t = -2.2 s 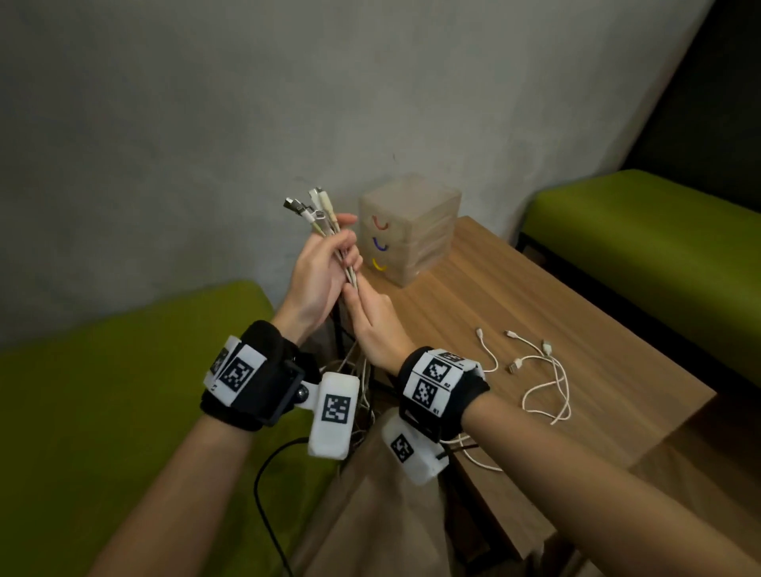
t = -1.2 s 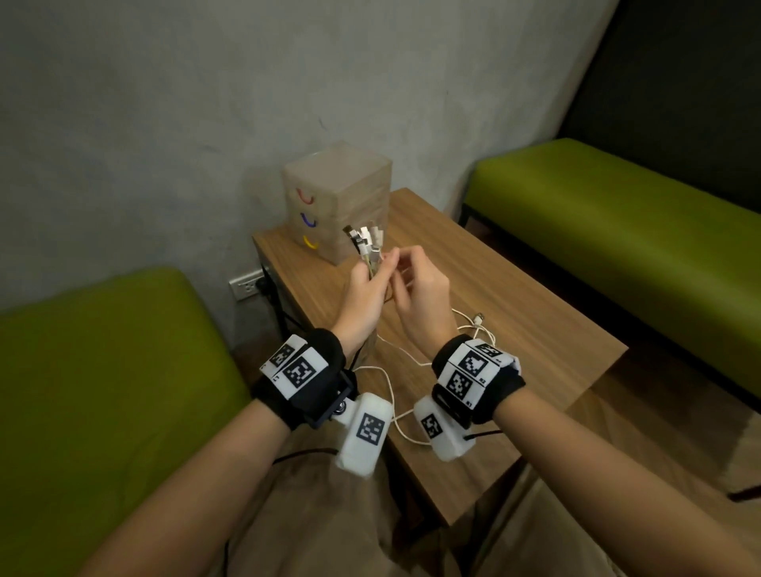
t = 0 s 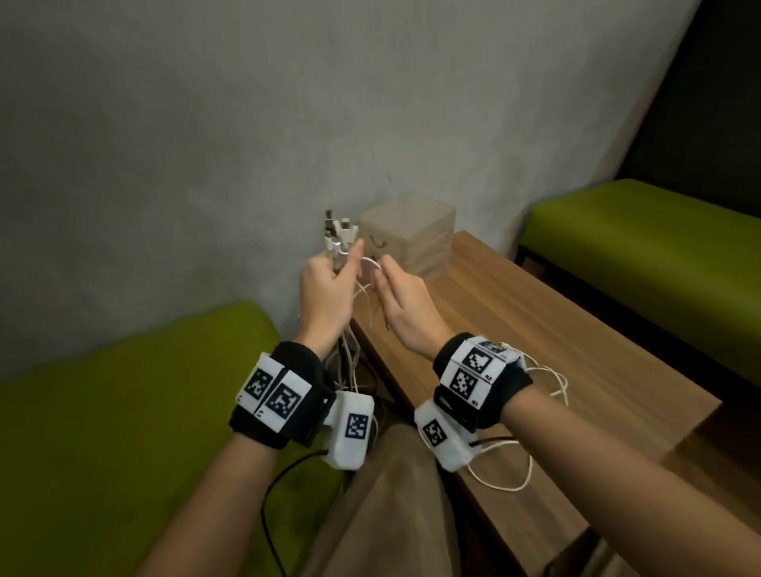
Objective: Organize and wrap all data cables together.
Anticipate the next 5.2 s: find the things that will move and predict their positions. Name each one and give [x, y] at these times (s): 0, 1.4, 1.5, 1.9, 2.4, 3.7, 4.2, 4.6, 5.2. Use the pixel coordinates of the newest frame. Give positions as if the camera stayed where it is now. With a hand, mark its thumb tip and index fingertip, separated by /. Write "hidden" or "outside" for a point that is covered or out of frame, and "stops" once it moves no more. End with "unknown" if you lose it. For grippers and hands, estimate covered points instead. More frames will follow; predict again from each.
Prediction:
bundle of data cables: [344, 292] [327, 314] [333, 325] [327, 311] [372, 303] [425, 302] [332, 239] [300, 247] [203, 244]
white USB cable: [549, 387] [549, 387] [549, 387] [549, 387] [549, 387] [465, 392] [440, 323] [376, 303] [193, 229]
left hand: [356, 237]/[364, 270] [338, 271]/[346, 281] [343, 281]/[352, 271] [332, 256]/[344, 277] [372, 263]/[386, 272] [434, 266]/[452, 276] [311, 186]/[327, 210] [282, 191]/[297, 218] [185, 188]/[216, 221]
right hand: [372, 272]/[372, 290] [326, 230]/[316, 213] [317, 241]/[297, 251] [324, 284]/[345, 242] [378, 304]/[360, 293] [437, 294]/[438, 283] [448, 323]/[459, 353] [384, 295]/[389, 308] [245, 239]/[236, 249]

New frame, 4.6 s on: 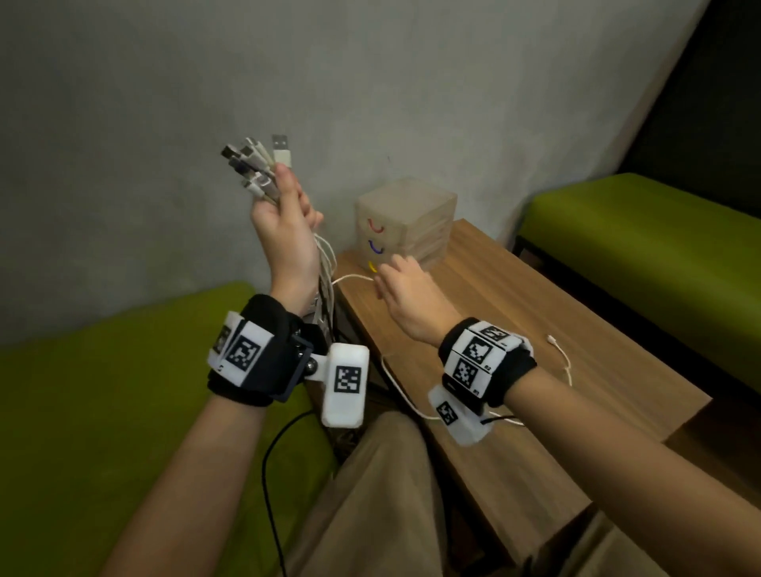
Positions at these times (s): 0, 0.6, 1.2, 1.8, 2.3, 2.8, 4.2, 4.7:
bundle of data cables: [297, 226] [195, 218] [279, 263] [289, 244] [280, 239] [270, 243] [316, 251] [319, 235]
white USB cable: [375, 285] [192, 199] hidden hidden hidden hidden hidden hidden
left hand: [279, 166]/[294, 195] [176, 158]/[209, 194] [264, 202]/[281, 233] [268, 175]/[284, 199] [256, 152]/[269, 182] [254, 131]/[258, 170] [349, 249]/[327, 285] [318, 203]/[312, 228]
right hand: [382, 279]/[386, 293] [239, 215]/[230, 226] [282, 292]/[291, 286] [299, 288]/[303, 296] [322, 309]/[330, 314] [333, 310]/[329, 319] [338, 250]/[331, 272] [342, 272]/[332, 255]

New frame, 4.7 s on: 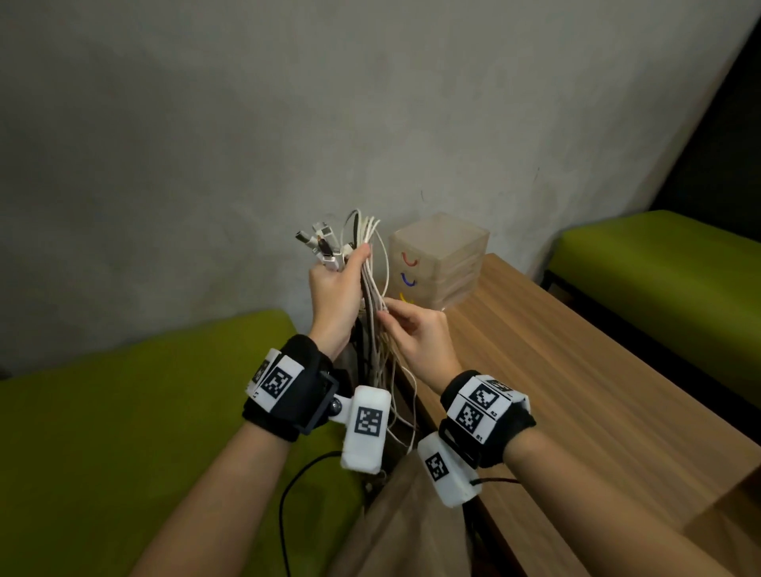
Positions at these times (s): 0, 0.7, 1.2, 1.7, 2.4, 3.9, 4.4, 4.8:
bundle of data cables: [363, 274] [347, 242] [320, 213] [395, 269] [340, 212] [346, 288] [323, 229] [360, 254]
left hand: [364, 244]/[359, 269] [342, 200]/[338, 230] [269, 165]/[299, 200] [382, 256]/[377, 284] [295, 188]/[303, 215] [342, 213]/[345, 245] [330, 169]/[332, 200] [346, 226]/[255, 186]
right hand: [383, 309]/[373, 293] [366, 294]/[375, 253] [379, 319]/[379, 342] [365, 307]/[367, 320] [370, 346]/[382, 368] [349, 267]/[338, 267] [327, 242]/[317, 236] [357, 261]/[365, 284]

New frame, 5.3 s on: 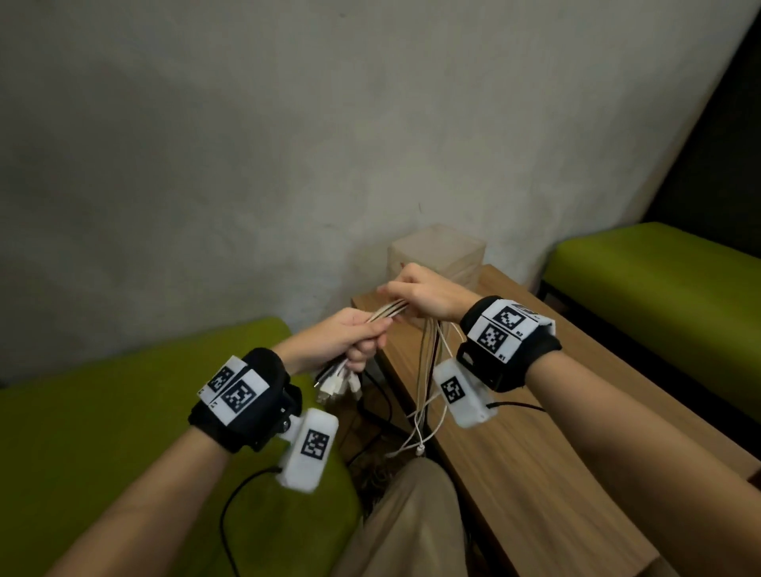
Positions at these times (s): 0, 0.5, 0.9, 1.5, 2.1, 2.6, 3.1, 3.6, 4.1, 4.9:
bundle of data cables: [386, 315] [392, 302] [386, 309] [345, 305] [359, 329] [368, 338] [354, 317] [334, 299] [342, 331] [340, 317]
left hand: [392, 316]/[383, 343] [399, 293]/[402, 315] [397, 315]/[387, 335] [338, 251]/[362, 257] [361, 311]/[351, 332] [392, 323]/[383, 362] [351, 263]/[378, 267] [357, 284]/[345, 256] [353, 330]/[336, 347] [349, 295]/[377, 292]
right hand: [377, 288]/[402, 310] [395, 267]/[408, 307] [411, 263]/[417, 302] [355, 331]/[357, 344] [359, 345]/[360, 328] [360, 312]/[366, 306] [356, 330]/[364, 348] [329, 346]/[331, 344] [339, 358]/[355, 340] [362, 302]/[354, 335]

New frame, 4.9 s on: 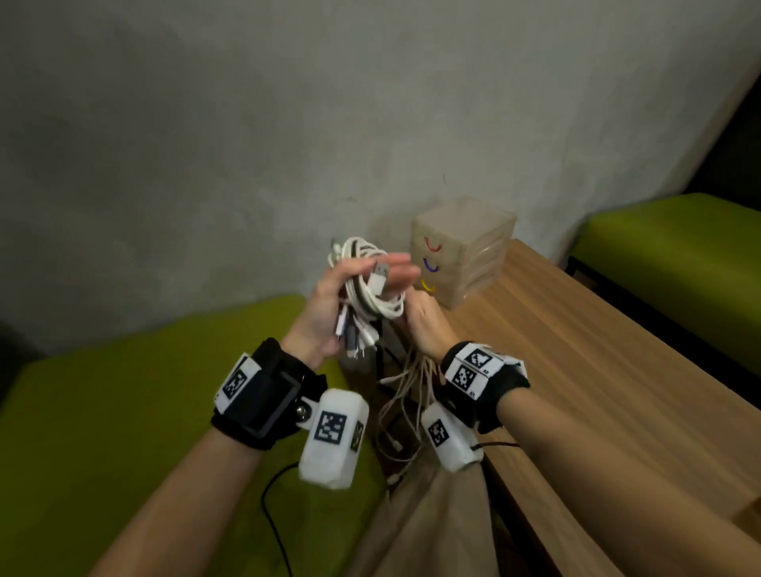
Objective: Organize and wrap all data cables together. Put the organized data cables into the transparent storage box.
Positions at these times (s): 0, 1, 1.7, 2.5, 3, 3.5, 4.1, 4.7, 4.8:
bundle of data cables: [369, 292] [363, 292] [401, 327] [351, 260] [368, 335] [390, 333] [394, 316] [396, 289] [393, 292]
left hand: [380, 267]/[408, 264] [383, 282]/[362, 305] [431, 326]/[434, 346] [397, 262]/[356, 287] [410, 341]/[399, 352] [410, 343]/[425, 348] [403, 282]/[406, 293] [386, 250]/[394, 255] [380, 255]/[390, 257]
right hand: [390, 276]/[381, 311] [372, 317]/[390, 307] [381, 247]/[416, 285] [371, 302]/[383, 311] [385, 304]/[402, 305] [389, 264]/[369, 298] [404, 254]/[419, 300] [406, 247]/[393, 252] [399, 250]/[390, 258]

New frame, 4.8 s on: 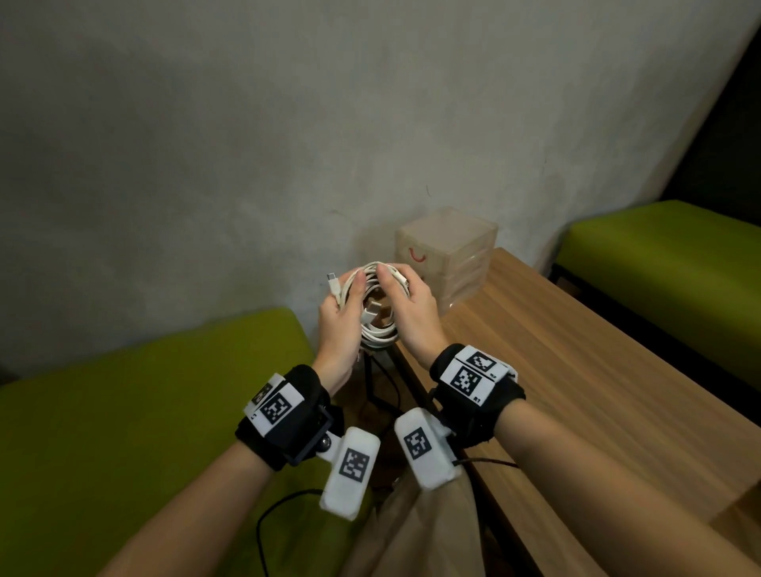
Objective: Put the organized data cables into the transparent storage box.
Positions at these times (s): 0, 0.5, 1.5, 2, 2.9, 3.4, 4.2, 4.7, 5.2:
bundle of data cables: [375, 307] [383, 349] [398, 310] [398, 319] [466, 334] [461, 325] [447, 310] [491, 373] [481, 377]
translucent storage box with drawers: [447, 258] [447, 258] [441, 248] [435, 259] [485, 295] stops
clear drawer with yellow handle: hidden hidden hidden hidden [477, 371] [466, 362] [475, 391] [492, 398] [492, 398]
left hand: [361, 271]/[371, 272] [399, 309]/[397, 302] [402, 280]/[399, 275] [403, 292]/[401, 288] [479, 304]/[475, 299] [478, 289]/[456, 284] [461, 284]/[446, 278] [492, 343]/[497, 332] [487, 348]/[485, 345]
right hand: [379, 265]/[371, 273] [383, 284]/[387, 312] [405, 247]/[412, 267] [440, 263]/[433, 248] [483, 375]/[484, 364] [478, 371]/[470, 357] [511, 424]/[508, 427] [477, 332]/[480, 337] [476, 341]/[476, 349]

